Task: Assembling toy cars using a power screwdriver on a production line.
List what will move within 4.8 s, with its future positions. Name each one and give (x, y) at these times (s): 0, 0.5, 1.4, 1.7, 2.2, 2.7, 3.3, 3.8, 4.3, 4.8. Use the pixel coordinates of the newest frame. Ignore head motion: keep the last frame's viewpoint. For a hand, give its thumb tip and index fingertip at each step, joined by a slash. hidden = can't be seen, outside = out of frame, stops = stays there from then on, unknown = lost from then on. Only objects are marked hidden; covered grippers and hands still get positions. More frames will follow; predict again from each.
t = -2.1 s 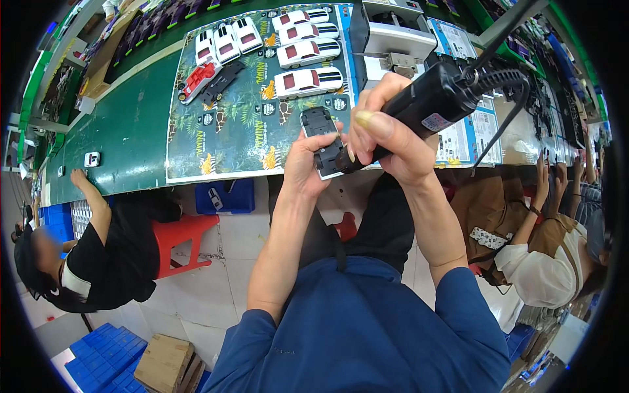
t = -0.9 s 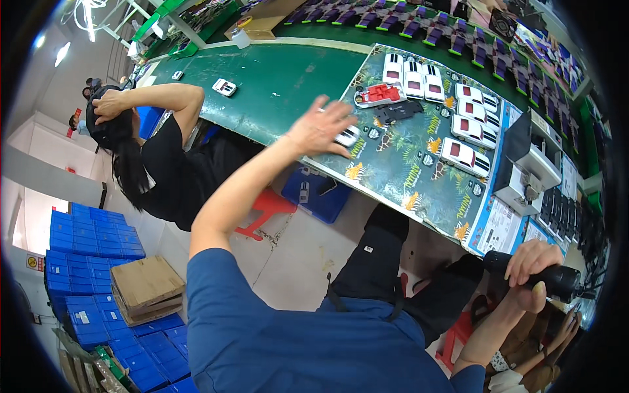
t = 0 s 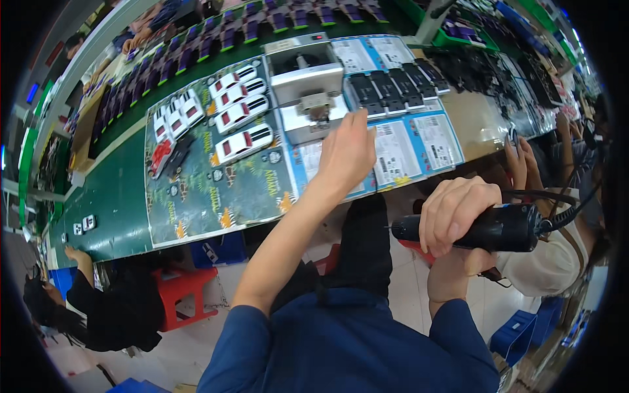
black electric screwdriver: (472, 228) (508, 209) (410, 109) (345, 84) (350, 142) (291, 218) (304, 230) (322, 217) (350, 86) (344, 116)
white toy car with black underside: (365, 93) (364, 99) (218, 134) (234, 197) (233, 213) (246, 235) (251, 239) (263, 234) (254, 205) (255, 200)
left hand: (372, 131)/(365, 114) (367, 102)/(357, 81) (202, 131)/(211, 106) (227, 182)/(237, 173) (271, 205)/(258, 186) (281, 214)/(279, 202) (290, 215)/(290, 207) (301, 211)/(301, 203) (284, 201)/(276, 173) (282, 194)/(272, 166)
right hand: (473, 290)/(459, 236) (514, 263)/(500, 218) (370, 111)/(380, 98) (304, 72)/(314, 74) (369, 106)/(354, 102) (305, 232)/(293, 183) (272, 258)/(287, 218) (293, 241)/(302, 202) (323, 64)/(330, 64) (324, 91)/(320, 103)

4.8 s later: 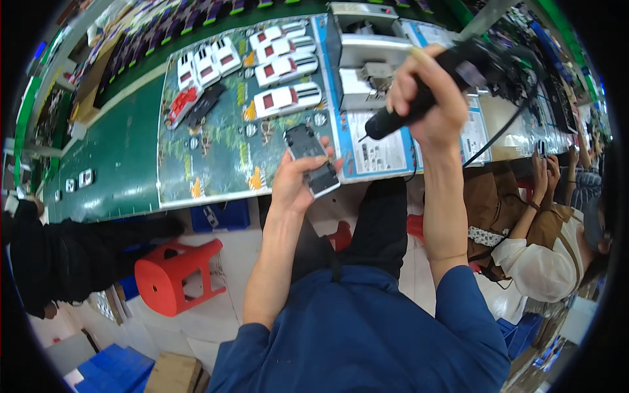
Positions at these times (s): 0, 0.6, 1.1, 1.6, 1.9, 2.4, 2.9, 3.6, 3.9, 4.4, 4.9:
black electric screwdriver: (432, 90) (414, 146) (392, 154) (391, 160) (390, 155) (369, 138) (464, 193) (544, 212) (524, 149) (416, 41) (403, 100)
white toy car with black underside: (312, 160) (317, 157) (308, 166) (181, 161) (136, 163) (93, 176) (85, 180) (75, 187) stops
white toy car with black underside: hidden hidden hidden hidden hidden hidden hidden (425, 139) (394, 166) (323, 172) (327, 173)
left hand: (321, 161)/(311, 130) (326, 157)/(324, 138) (309, 148)/(321, 146) (200, 181)/(178, 150) (144, 173)/(131, 160) (101, 173)/(91, 174) (179, 190)/(173, 182) (435, 145)/(418, 112) (391, 156)/(383, 130) (324, 148)/(326, 140) (333, 155)/(333, 142)
right hand: (419, 60)/(408, 71) (363, 172)/(371, 157) (366, 169)/(362, 157) (408, 156)/(391, 141) (414, 143)/(398, 131) (392, 111)/(386, 110) (488, 221)/(474, 188) (541, 251)/(541, 209) (535, 147)/(529, 129) (374, 25)/(383, 43) (371, 88)/(371, 87)

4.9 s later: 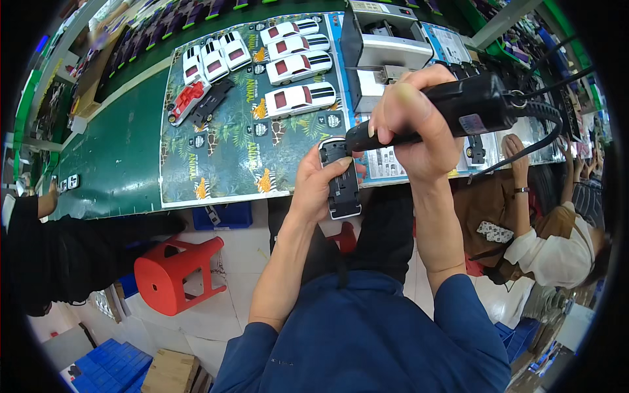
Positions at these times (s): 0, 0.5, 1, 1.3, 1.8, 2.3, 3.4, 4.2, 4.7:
black electric screwdriver: (437, 113) (402, 114) (416, 113) (477, 71) (455, 93) (442, 157) (439, 165) (434, 161) (500, 201)
white toy car with black underside: (340, 178) (334, 182) (348, 185) (349, 180) (329, 177) (318, 172) (156, 190) (78, 197) hidden
left hand: (347, 159)/(347, 145) (351, 164)/(351, 146) (347, 160)/(346, 145) (334, 170)/(331, 142) (332, 163)/(322, 126) (326, 154)/(309, 111) (238, 179)/(218, 140) (143, 177)/(124, 171) (315, 183)/(311, 170)
right hand: (407, 97)/(404, 95) (349, 124)/(365, 121) (381, 112)/(387, 111) (448, 42)/(453, 47) (447, 60)/(442, 72) (420, 152)/(405, 142) (455, 167)/(443, 150) (444, 163)/(436, 146) (507, 222)/(498, 198)

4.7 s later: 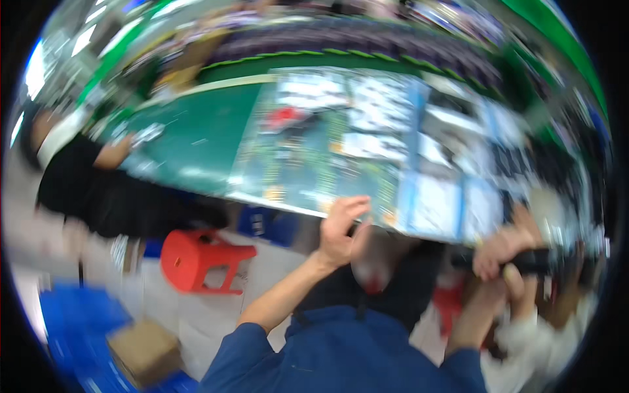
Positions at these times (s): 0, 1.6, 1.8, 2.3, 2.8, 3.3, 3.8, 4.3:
black electric screwdriver: (506, 260) (499, 143) (494, 147) (495, 181) (458, 175) (427, 166) (532, 172) (480, 140)
white toy car with black underside: hidden (386, 202) (402, 208) (412, 209) (408, 207) (431, 232) (424, 209) (411, 204)
left hand: (368, 220)/(369, 208) (377, 191)/(377, 183) (390, 195)/(394, 191) (403, 200)/(406, 189) (397, 205)/(401, 195) (384, 205)/(390, 194) (393, 207)/(394, 179) (389, 208)/(388, 184)
right hand: (508, 277)/(506, 258) (488, 113)/(489, 117) (476, 119)/(482, 126) (499, 159)/(484, 157) (420, 164)/(425, 167) (390, 170)/(416, 183) (510, 148)/(514, 149) (455, 118)/(457, 130)

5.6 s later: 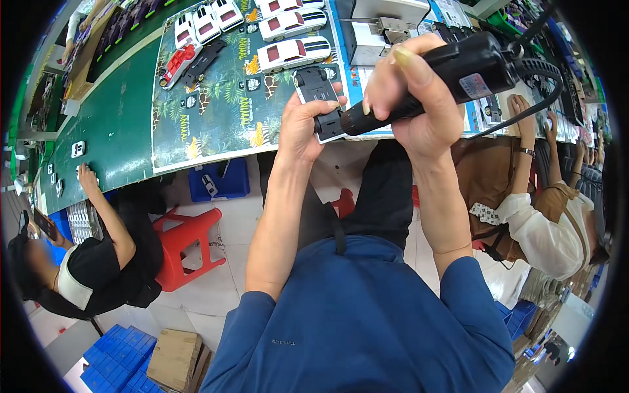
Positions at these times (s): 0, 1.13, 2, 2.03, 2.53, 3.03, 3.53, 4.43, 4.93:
black electric screwdriver: (432, 84) (434, 110) (448, 132) (469, 137) (523, 187) (499, 132) (495, 137) outside (458, 29)
white toy car with black underside: (320, 104) (179, 110) (61, 149) (61, 149) hidden hidden hidden hidden hidden
white toy car with black underside: hidden hidden hidden hidden (451, 38) (452, 46) (459, 49) (346, 113) (350, 117)
left hand: (331, 104)/(327, 79) (276, 129)/(254, 88) (221, 118)/(205, 102) (229, 111)/(215, 94) (457, 69)/(451, 48) (455, 62)/(431, 31) (460, 66)/(450, 40) (353, 103)/(352, 92) (360, 105)/(358, 92)
right hand: (408, 64)/(391, 64) (418, 125)/(407, 104) (459, 151)/(434, 107) (460, 159)/(437, 113) (486, 228)/(483, 189) (475, 166)/(470, 137) (467, 172)/(465, 142) outside outside

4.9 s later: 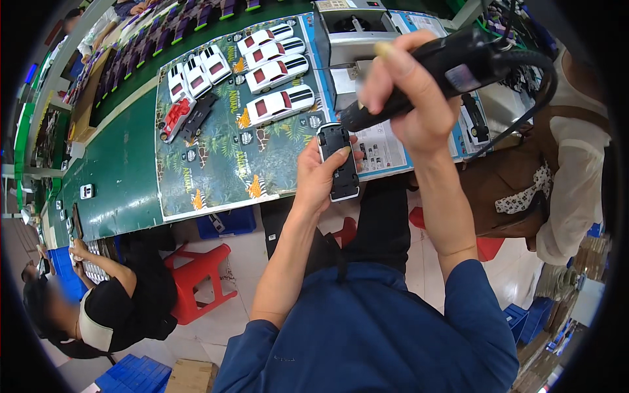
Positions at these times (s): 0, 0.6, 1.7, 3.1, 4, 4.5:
black electric screwdriver: (423, 81) (390, 88) (403, 39) (422, 179) (459, 195) (539, 225)
white toy car with black underside: (338, 162) (338, 164) (323, 150) (229, 184) (62, 207) hidden
left hand: (347, 149)/(345, 135) (349, 154)/(347, 138) (331, 153)/(321, 125) (321, 149)/(302, 127) (302, 205)/(277, 174) (467, 115)/(452, 107)
right hand: (386, 56)/(383, 55) (331, 98)/(347, 96) (365, 30)/(375, 38) (440, 202)/(424, 163) (469, 211)/(457, 179) (536, 263)/(523, 232)

